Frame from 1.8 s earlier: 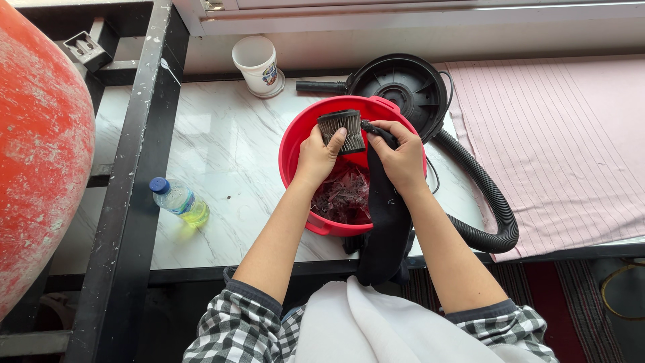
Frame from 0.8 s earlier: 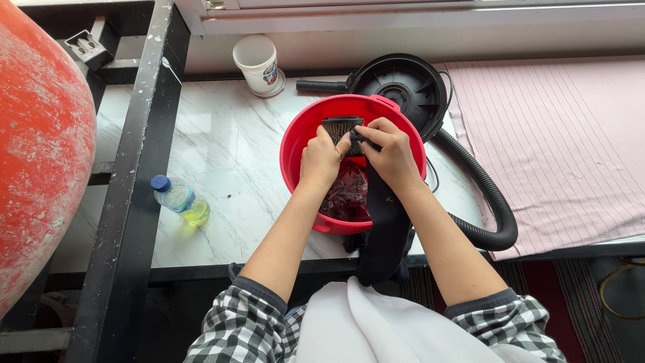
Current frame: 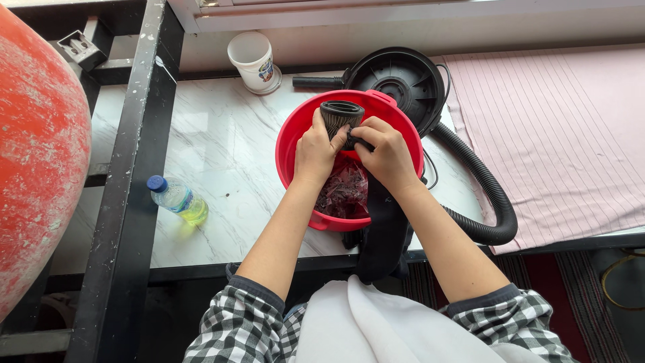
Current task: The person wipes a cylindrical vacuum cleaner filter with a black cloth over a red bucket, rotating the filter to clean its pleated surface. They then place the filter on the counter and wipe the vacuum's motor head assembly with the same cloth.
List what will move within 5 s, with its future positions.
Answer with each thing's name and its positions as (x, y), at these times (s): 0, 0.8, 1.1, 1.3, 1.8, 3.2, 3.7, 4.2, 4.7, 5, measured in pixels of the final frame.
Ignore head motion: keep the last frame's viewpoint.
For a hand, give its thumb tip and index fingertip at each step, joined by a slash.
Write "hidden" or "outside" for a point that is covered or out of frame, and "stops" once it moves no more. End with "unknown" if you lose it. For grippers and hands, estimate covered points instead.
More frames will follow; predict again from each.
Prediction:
left hand: (349, 126)/(325, 112) (341, 120)/(329, 116) (340, 118)/(323, 110) (340, 117)/(325, 112) (340, 120)/(318, 108) (344, 123)/(326, 118) (345, 123)/(329, 119) (339, 120)/(336, 120) (328, 114)/(330, 104) (335, 117)/(336, 102)
right hand: (357, 145)/(352, 132) (356, 133)/(352, 119) (373, 151)/(360, 148) (371, 130)/(366, 119) (375, 136)/(368, 124) (372, 132)/(371, 120) (366, 138)/(364, 130) (362, 141)/(361, 131) (368, 138)/(370, 121) (358, 136)/(365, 127)

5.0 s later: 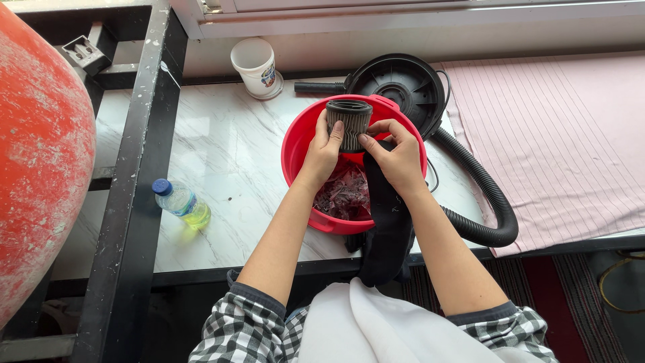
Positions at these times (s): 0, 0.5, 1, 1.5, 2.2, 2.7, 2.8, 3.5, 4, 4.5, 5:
left hand: (338, 121)/(339, 106) (338, 122)/(339, 108) (329, 117)/(325, 105) (330, 119)/(329, 110) (344, 122)/(342, 107) (336, 123)/(345, 120) (338, 127)/(344, 120) (326, 118)/(335, 109) (350, 129)/(333, 111) (350, 129)/(341, 125) (354, 133)/(348, 133)
right hand: (361, 140)/(368, 132) (358, 149)/(356, 139) (376, 138)/(382, 130) (351, 151)/(344, 135) (358, 152)/(362, 147) (369, 134)/(372, 127) (373, 131)/(375, 128) (361, 138)/(369, 127) (371, 137)/(373, 122) (360, 141)/(364, 115) (365, 143)/(371, 121)

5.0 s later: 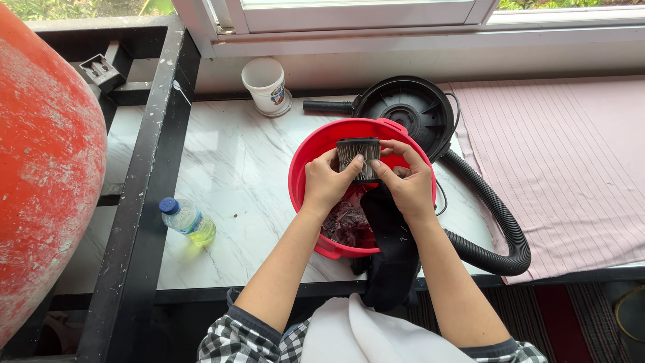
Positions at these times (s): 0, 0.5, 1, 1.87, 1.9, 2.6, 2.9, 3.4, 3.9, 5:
cylindrical pleated vacuum filter: (359, 159) (358, 161) (353, 163) (353, 152) (351, 151) (356, 154) (352, 153) (343, 146) (343, 145) (345, 151)
black cloth: (391, 240) (391, 243) (389, 246) (393, 238) (394, 238) (392, 241) (391, 241) (397, 234) (393, 224) (390, 238)
left hand: (362, 156)/(356, 155) (364, 157)/(355, 164) (363, 159)/(344, 163) (354, 146)/(346, 156) (352, 145)/(345, 155) (359, 150)/(356, 155) (356, 149)/(349, 154) (345, 141)/(338, 147) (345, 141)/(330, 141) (349, 150)/(332, 139)
right hand: (374, 166)/(380, 144) (370, 167)/(371, 147) (369, 166)/(368, 158) (399, 144)/(397, 149) (401, 142)/(396, 149) (367, 157)/(376, 143) (366, 160)/(374, 149) (377, 187)/(383, 160) (376, 130)/(376, 127) (361, 157)/(357, 146)

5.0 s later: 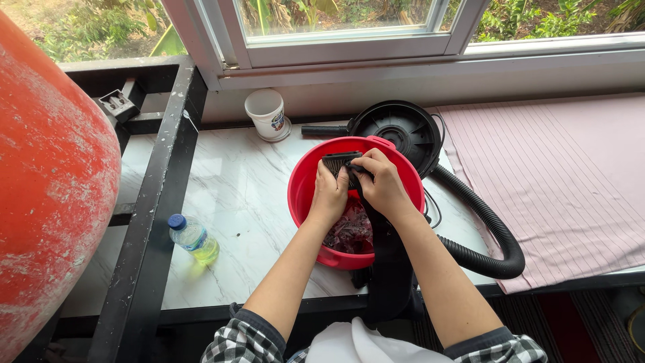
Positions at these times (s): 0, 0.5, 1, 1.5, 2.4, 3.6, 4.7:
left hand: (345, 167)/(329, 159) (347, 166)/(342, 160) (346, 168)/(322, 155) (336, 159)/(336, 158) (354, 170)/(352, 168) (354, 170)/(347, 165) (351, 170)/(340, 158)
right hand: (357, 172)/(353, 162) (359, 175)/(358, 167) (365, 195)/(361, 188) (375, 159)/(375, 149) (364, 171)/(375, 150) (369, 179)/(363, 166) (363, 182)/(360, 170)

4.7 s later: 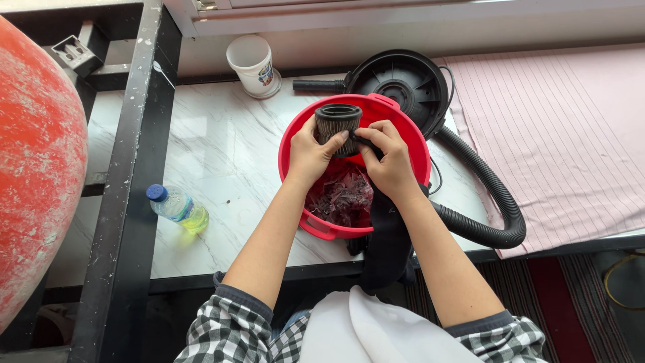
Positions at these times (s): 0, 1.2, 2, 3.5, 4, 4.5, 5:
cylindrical pleated vacuum filter: (338, 128) (344, 126) (341, 120) (337, 123) (341, 129) (354, 126) (353, 112)
black cloth: (387, 222) (387, 220) (388, 223) (388, 223) (387, 213) (388, 206) (388, 204)
left hand: (347, 134)/(336, 119) (351, 138)/(339, 113) (348, 135)/(328, 98) (347, 131)/(325, 107) (349, 133)/(330, 112) (347, 120)/(329, 109) (351, 136)/(331, 103)
right hand: (360, 147)/(357, 133) (361, 148)/(359, 134) (366, 152)/(359, 143) (357, 152)/(353, 139) (356, 150)/(357, 127) (367, 151)/(383, 116) (372, 148)/(384, 113)

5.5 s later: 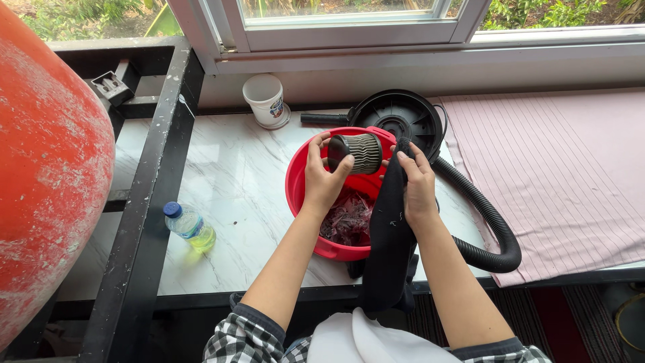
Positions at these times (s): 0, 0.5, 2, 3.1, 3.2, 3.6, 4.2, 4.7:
cylindrical pleated vacuum filter: (355, 154) (363, 153) (333, 154) (336, 159) (333, 158) (334, 161) (328, 159) (334, 159)
black cloth: (390, 228) (387, 236) (388, 244) (387, 245) (387, 246) stops
left hand: (350, 159)/(330, 135) (347, 149)/(331, 141) (336, 145)/(313, 144) (336, 146)/(337, 151) (333, 145)/(332, 147) (339, 148)/(328, 147) (332, 147)/(316, 141) (341, 148)/(329, 142)
right hand: (401, 153)/(401, 139) (385, 151)/(369, 154) (374, 178)/(363, 161) (362, 182)/(351, 162) (364, 186)/(349, 165) (361, 180)/(350, 164) (358, 189)/(343, 175) (361, 187)/(347, 174)

